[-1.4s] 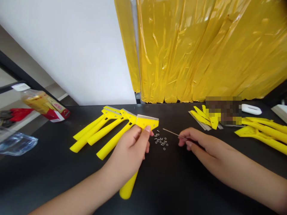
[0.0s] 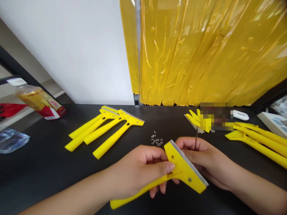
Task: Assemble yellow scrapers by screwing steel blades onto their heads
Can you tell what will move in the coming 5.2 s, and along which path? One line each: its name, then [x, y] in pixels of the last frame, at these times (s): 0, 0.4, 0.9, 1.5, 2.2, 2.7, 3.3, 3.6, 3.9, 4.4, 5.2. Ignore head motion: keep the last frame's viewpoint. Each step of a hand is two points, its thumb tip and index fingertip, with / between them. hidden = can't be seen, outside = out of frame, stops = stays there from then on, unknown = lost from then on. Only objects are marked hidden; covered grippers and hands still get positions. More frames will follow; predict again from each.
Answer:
yellow scraper with steel blade: [157, 181] [156, 177] [153, 171] [138, 145] stops
small screwdriver: [196, 145] [196, 143] [195, 144] [185, 132] [184, 135] [184, 135] [182, 135] [182, 135] [182, 135] [183, 134] [186, 137]
left hand: [180, 165]/[179, 175] [176, 163]/[174, 173] [172, 152]/[168, 154] [147, 121]/[143, 125] [147, 121]/[144, 128] [146, 121]/[144, 128] [148, 121]/[146, 127] [147, 120]/[144, 128] [146, 120]/[142, 127] [145, 120]/[143, 127] [147, 121]/[145, 129]
right hand: [176, 151]/[175, 159] [178, 150]/[175, 160] [177, 149]/[170, 153] [179, 135]/[175, 126] [182, 130]/[185, 135] [181, 130]/[184, 135] [182, 131]/[183, 135] [183, 130]/[184, 136] [183, 131]/[182, 138] [184, 130]/[184, 137] [187, 132]/[184, 135]

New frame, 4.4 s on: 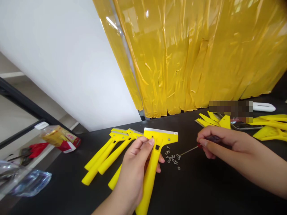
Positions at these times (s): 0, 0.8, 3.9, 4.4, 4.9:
yellow scraper with steel blade: [152, 167] [152, 169] [166, 193] [160, 198] [153, 197]
left hand: [154, 138]/[154, 146] [156, 139]/[156, 148] [180, 163]/[177, 171] [176, 157]/[171, 165] [168, 153]/[166, 161]

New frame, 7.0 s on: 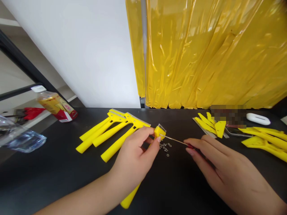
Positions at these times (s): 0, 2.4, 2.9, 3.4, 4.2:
yellow scraper with steel blade: [143, 169] [134, 139] [128, 135] [129, 138] [129, 138]
small screwdriver: [189, 146] hidden hidden [188, 150] [209, 130]
yellow scraper handle: [269, 149] hidden hidden [177, 145] [150, 165]
left hand: [159, 138]/[159, 143] [145, 135]/[150, 128] [142, 132]/[145, 126] [168, 140]/[176, 137] [160, 132]/[162, 149]

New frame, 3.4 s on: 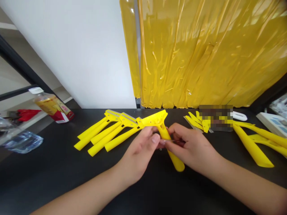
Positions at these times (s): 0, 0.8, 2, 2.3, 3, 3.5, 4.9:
small screwdriver: [176, 142] [197, 126] [191, 130] [190, 130] [197, 123] [184, 140] [189, 131]
yellow scraper handle: [166, 137] [144, 155] [144, 158] [144, 157] [153, 168] [147, 162] [145, 168]
steel blade: hidden hidden [180, 129] [181, 131] [184, 138] [165, 134] [172, 142]
left hand: [158, 133]/[165, 131] [153, 128]/[154, 142] [153, 128]/[156, 142] [154, 128]/[156, 144] [164, 141]/[167, 148] [160, 136]/[163, 142] [167, 144]/[162, 153]
right hand: [163, 141]/[171, 142] [191, 126]/[186, 122] [186, 130]/[181, 127] [187, 131]/[188, 132] [181, 127]/[184, 132] [170, 143]/[176, 148] [176, 134]/[180, 139]

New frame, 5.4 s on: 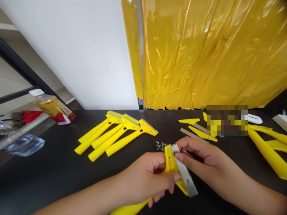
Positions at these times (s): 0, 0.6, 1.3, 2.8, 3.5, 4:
small screwdriver: [191, 154] [190, 159] [189, 158] hidden [196, 156] [190, 160]
yellow scraper handle: [152, 194] [156, 199] [152, 193] [147, 178] [148, 190] [149, 192]
steel blade: [185, 171] [184, 177] [179, 168] [169, 151] [178, 170] [172, 163]
yellow blade cover plate: [202, 134] [202, 134] [202, 134] hidden [179, 161] [176, 162]
left hand: [180, 178]/[175, 182] [187, 178]/[176, 189] [184, 165]/[175, 178] [168, 150]/[167, 159] [175, 161]/[174, 170] [178, 158]/[175, 168]
right hand: [175, 154]/[175, 159] [171, 159]/[176, 166] [171, 159]/[180, 170] unknown

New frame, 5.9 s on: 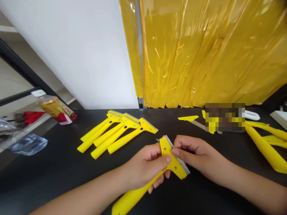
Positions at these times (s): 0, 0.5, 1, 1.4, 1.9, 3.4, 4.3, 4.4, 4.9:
small screwdriver: [187, 150] [189, 151] [189, 152] [191, 148] [197, 151] [179, 162] [195, 149] [194, 149] [195, 151]
yellow scraper handle: [150, 183] [149, 179] [148, 178] [149, 177] [155, 157] [144, 161] [146, 165] [145, 166] [145, 169]
steel blade: [178, 156] [173, 150] [171, 145] [171, 145] [169, 144] [158, 127] [162, 131] stops
yellow blade cover plate: [172, 159] [169, 154] [167, 151] [166, 150] [163, 146] [157, 133] [161, 138] stops
left hand: [175, 157]/[172, 162] [170, 150]/[168, 157] [169, 148]/[167, 156] [171, 150]/[166, 156] [166, 156]/[165, 162] [157, 132]/[159, 145] [161, 136]/[165, 153] [161, 137]/[165, 152] [165, 141]/[162, 156]
right hand: [170, 150]/[179, 159] [175, 152]/[185, 164] [172, 157]/[182, 163] [174, 152]/[181, 159] [175, 152]/[178, 158] [174, 156]/[169, 158] [182, 138]/[182, 152] [182, 141]/[181, 154] [180, 143]/[181, 152]

